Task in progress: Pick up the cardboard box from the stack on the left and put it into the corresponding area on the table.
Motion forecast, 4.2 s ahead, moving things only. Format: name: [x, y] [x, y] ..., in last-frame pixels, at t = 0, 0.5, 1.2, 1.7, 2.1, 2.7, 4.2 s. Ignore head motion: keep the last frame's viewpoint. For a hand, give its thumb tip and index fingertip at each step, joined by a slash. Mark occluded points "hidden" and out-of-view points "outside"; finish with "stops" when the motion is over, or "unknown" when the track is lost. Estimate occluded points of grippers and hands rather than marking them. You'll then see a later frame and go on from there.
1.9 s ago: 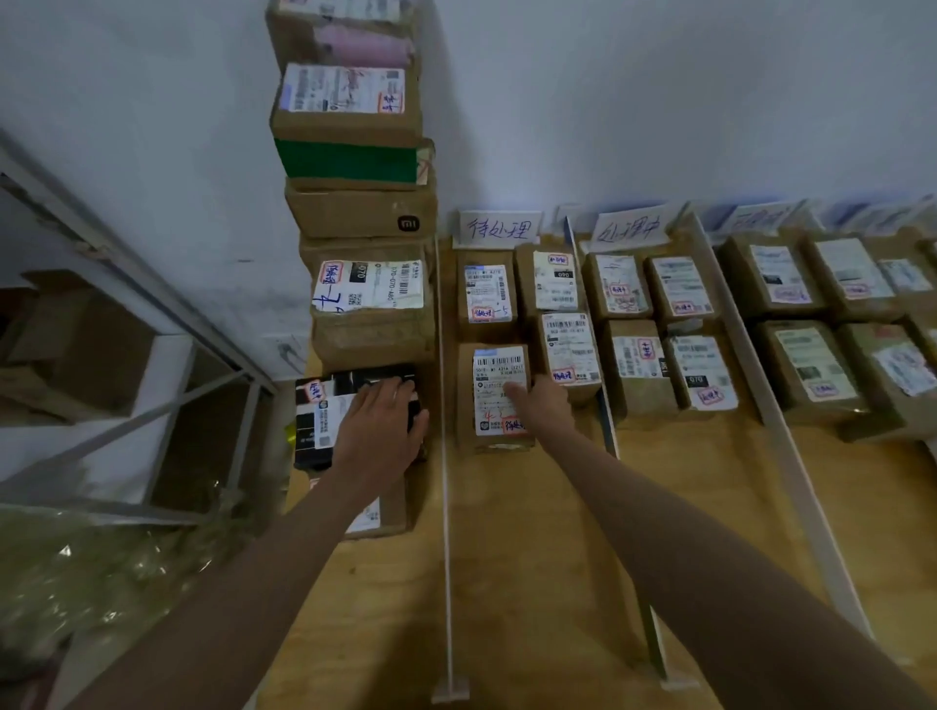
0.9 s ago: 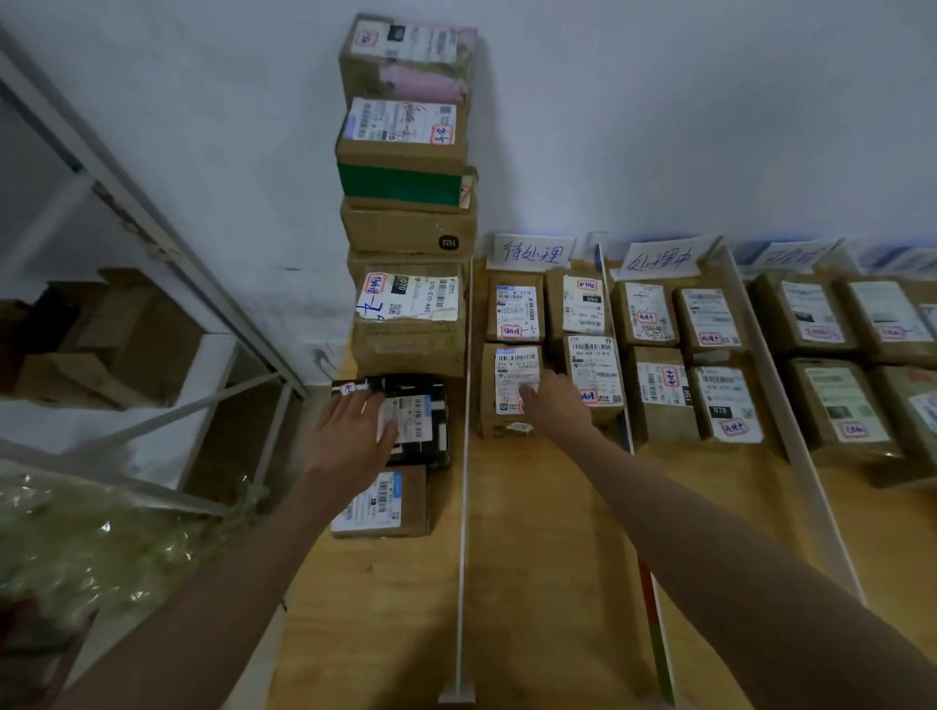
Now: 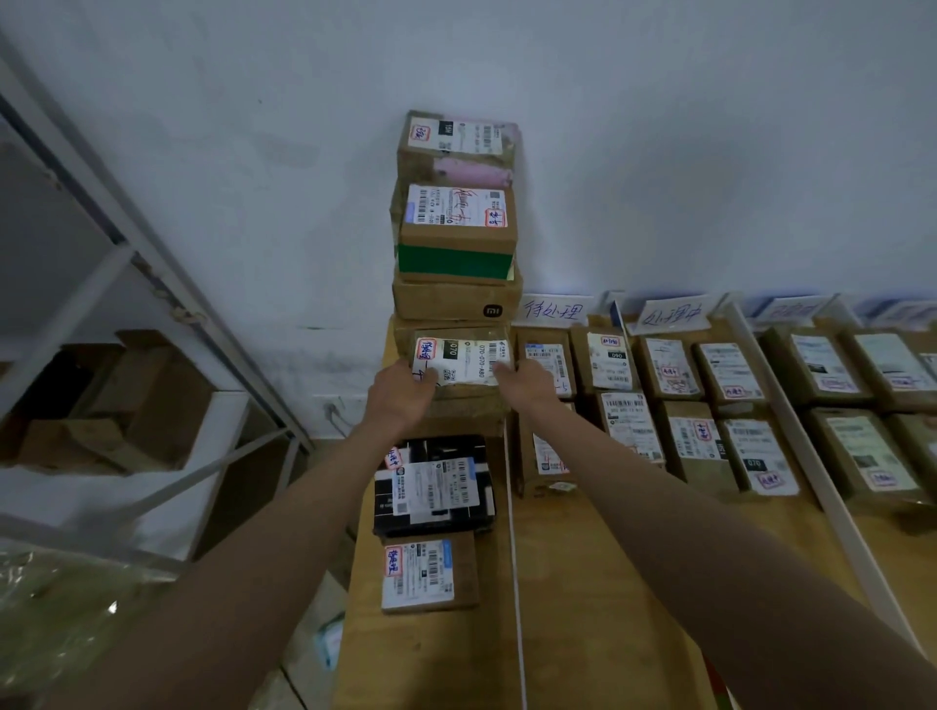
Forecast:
brown box marked with a blue 7: [460, 366] [496, 433] [481, 519] [564, 573] [655, 584] [656, 561] [644, 523]
left hand: [432, 366]/[422, 369] [419, 395]/[410, 413] [469, 521]/[446, 521] [562, 574]/[530, 578] [663, 583]/[629, 598] [659, 557]/[643, 583] [641, 571]/[608, 524]
right hand: [497, 359]/[502, 381] [542, 405]/[536, 403] [555, 482]/[561, 461] [716, 585]/[721, 557] [802, 596]/[803, 556] [797, 558]/[795, 518] [786, 561]/[788, 520]

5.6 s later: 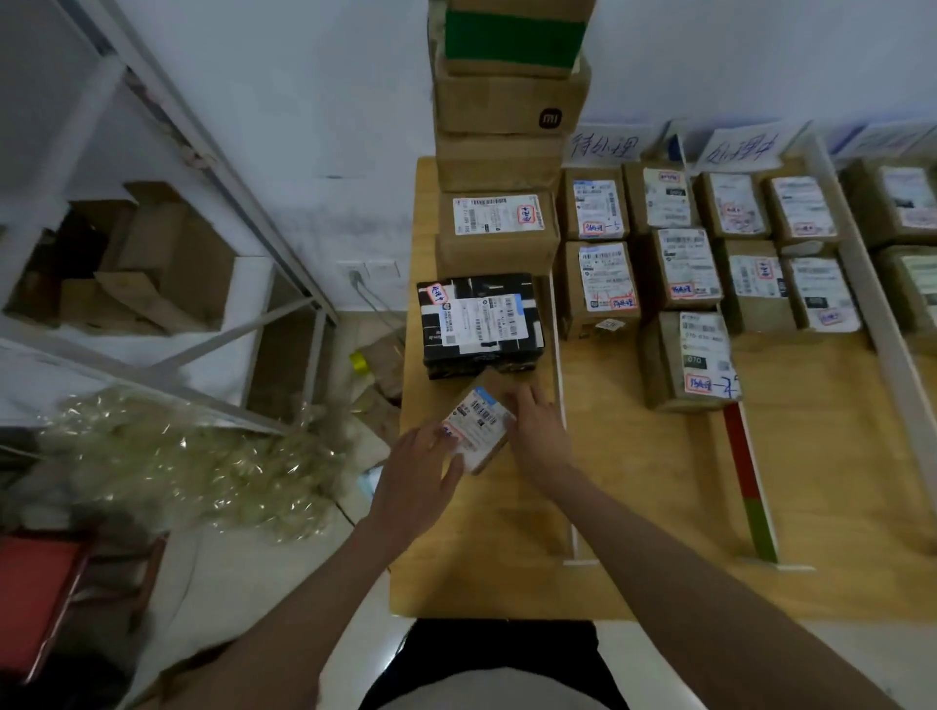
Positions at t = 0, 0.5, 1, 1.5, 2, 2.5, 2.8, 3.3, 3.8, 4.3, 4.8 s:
small brown box with blue-edged label: [482, 420] [463, 440] [477, 429] [611, 378] [615, 371] stops
brown box with green stripe: [512, 32] [512, 32] [512, 32] [512, 32] [512, 32] [512, 32] [512, 32] [512, 32] outside [515, 12] [551, 120]
left hand: [458, 453]/[452, 439] [457, 426]/[441, 428] [468, 420]/[457, 426] [609, 365]/[591, 372] [613, 360]/[599, 373] [613, 331]/[590, 327] [542, 314]/[513, 298] [464, 142]/[429, 130] outside outside [532, 18]/[508, 45]
right hand: [511, 417]/[508, 394] [485, 426]/[475, 394] [589, 403]/[594, 368] [767, 383]/[776, 349] [780, 389]/[786, 358] [758, 347]/[759, 317] [722, 303]/[724, 270] [640, 131]/[645, 103] outside outside/[592, 0] [607, 73]/[606, 123]

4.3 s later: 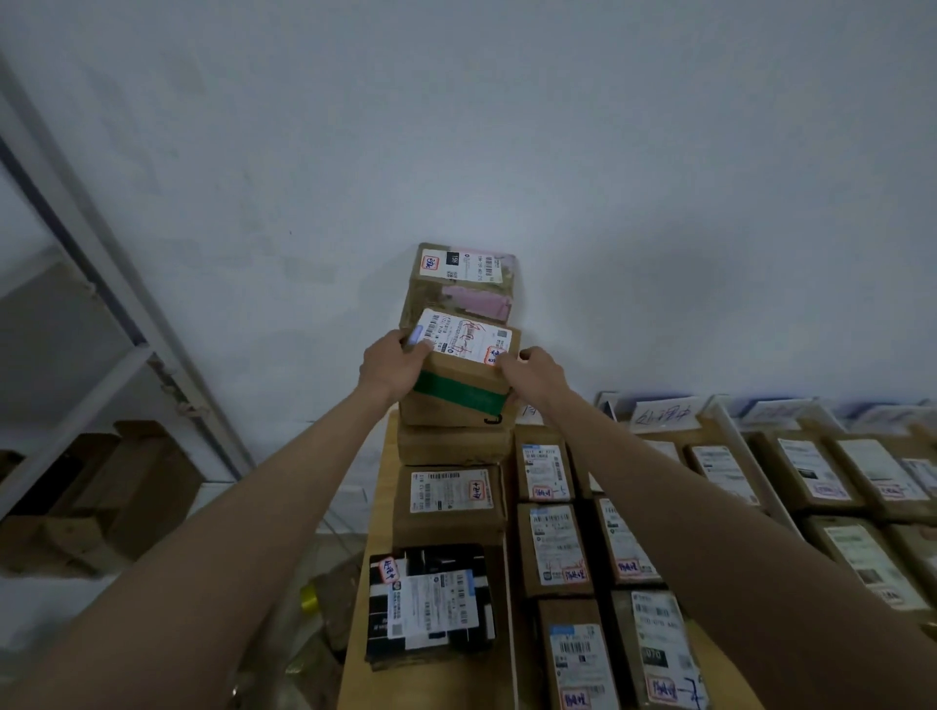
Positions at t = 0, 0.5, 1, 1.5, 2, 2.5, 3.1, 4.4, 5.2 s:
brown box with green stripe: [460, 359] [482, 455] [670, 577] outside outside outside outside outside outside
left hand: [427, 335]/[411, 335] [459, 409]/[448, 402] [596, 523]/[566, 495] outside/[862, 679] outside outside outside outside outside
right hand: [500, 356]/[515, 355] [520, 437]/[526, 461] [710, 588]/[714, 599] outside outside outside outside outside outside

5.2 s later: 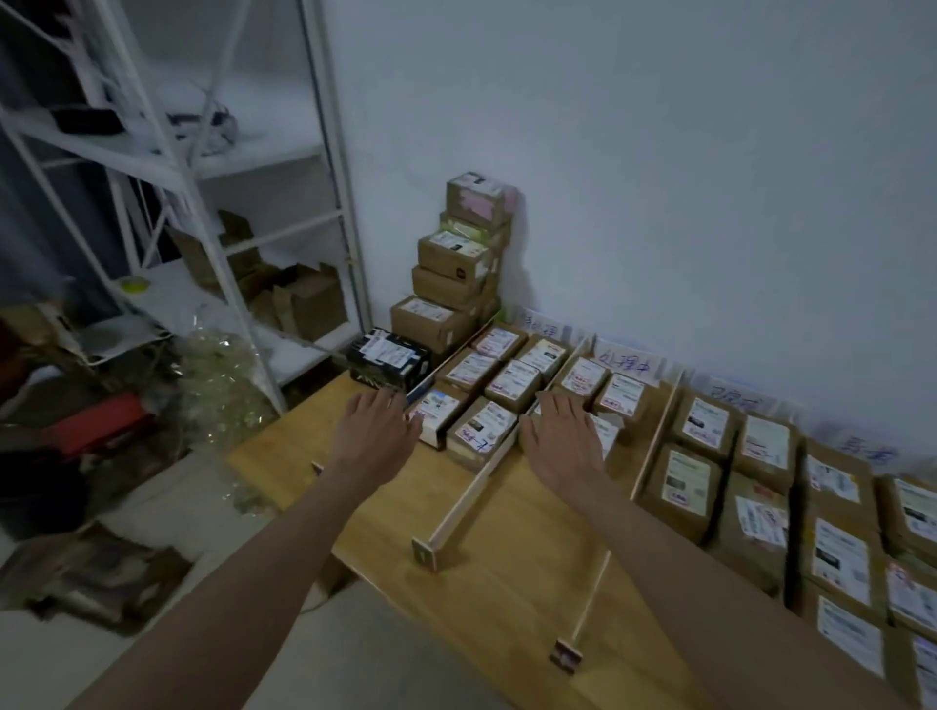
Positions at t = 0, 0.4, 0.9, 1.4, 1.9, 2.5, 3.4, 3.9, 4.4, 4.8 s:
brown box with pink patch: [480, 198] [480, 198] [480, 198] [480, 198] [480, 198] [480, 194] [434, 252] [452, 314] [538, 448] [631, 556]
left hand: [418, 415]/[402, 403] [359, 359]/[346, 347] [376, 275]/[368, 272] [397, 218]/[394, 217] [434, 181]/[431, 181] [455, 176]/[451, 184] [423, 232]/[424, 241] [453, 300]/[431, 304] [543, 434]/[508, 433] [637, 538]/[610, 535]
right hand: [527, 413]/[541, 392] [450, 357]/[464, 345] [454, 288]/[470, 288] [463, 235]/[482, 238] [479, 192]/[500, 201] [493, 182]/[496, 203] [461, 218]/[480, 229] [506, 327]/[525, 338] [631, 509]/[664, 526] [744, 647]/[784, 660]

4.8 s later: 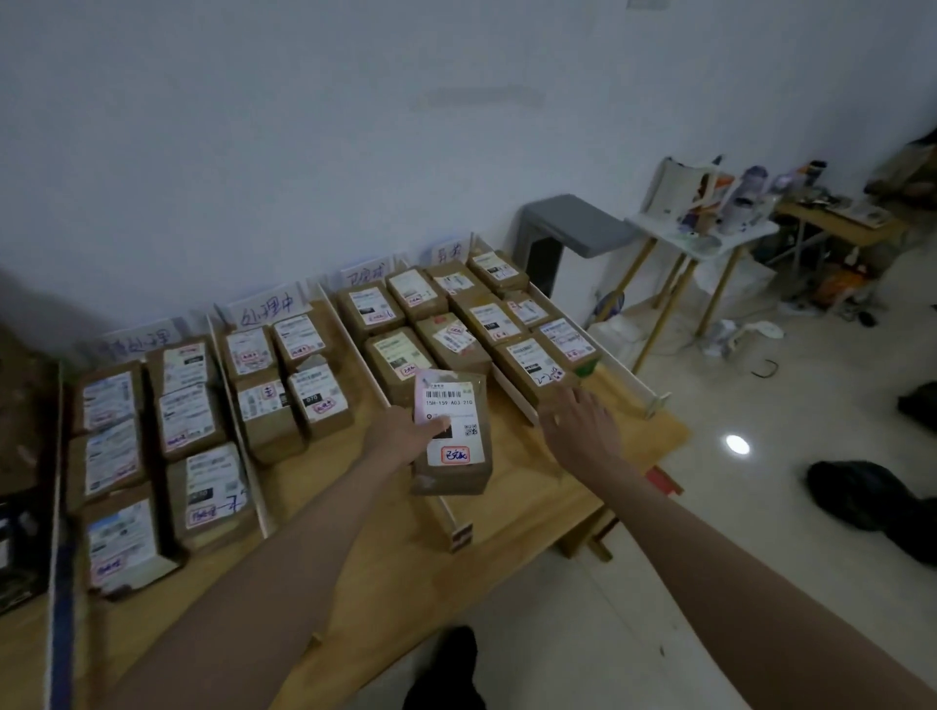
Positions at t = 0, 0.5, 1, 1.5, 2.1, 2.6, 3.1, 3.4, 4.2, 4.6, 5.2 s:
brown box with pink patch: [451, 430] [487, 415] [491, 408] stops
black box with white label: [18, 549] [18, 549] [18, 549] [18, 549] [18, 549] [18, 549] [18, 549] [18, 549] outside outside outside
left hand: [448, 415]/[428, 434] [484, 407]/[479, 422] [490, 399]/[483, 419] [464, 356]/[442, 356] [413, 437]/[376, 437] [192, 602]/[137, 604] outside outside outside outside outside
right hand: [544, 403]/[555, 389] [563, 366]/[566, 355] [558, 359]/[557, 347] [547, 323]/[541, 313] [484, 371]/[468, 357] [320, 479]/[303, 453] [127, 570]/[114, 536] [50, 560]/[50, 523] outside outside outside

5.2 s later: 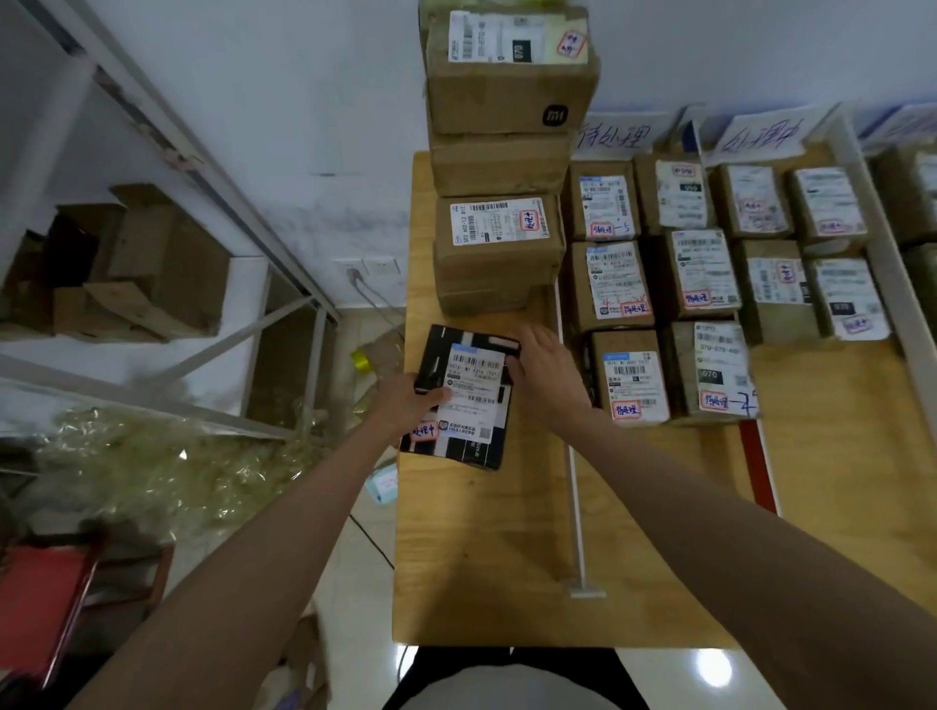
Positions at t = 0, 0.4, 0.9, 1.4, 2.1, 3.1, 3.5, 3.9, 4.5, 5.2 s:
black box with white label: [461, 397] [453, 389] [552, 397] [786, 452] outside [874, 381] [909, 380] stops
left hand: [450, 390]/[440, 388] [439, 386]/[429, 386] [551, 392]/[527, 397] [829, 461]/[774, 461] outside [915, 376]/[877, 387] outside/[882, 373] outside/[909, 392] [801, 533]/[732, 474] [486, 285]/[442, 237]
right hand: [512, 354]/[511, 332] [575, 361]/[582, 332] [748, 414]/[771, 372] outside outside outside outside outside outside [704, 302]/[725, 248]

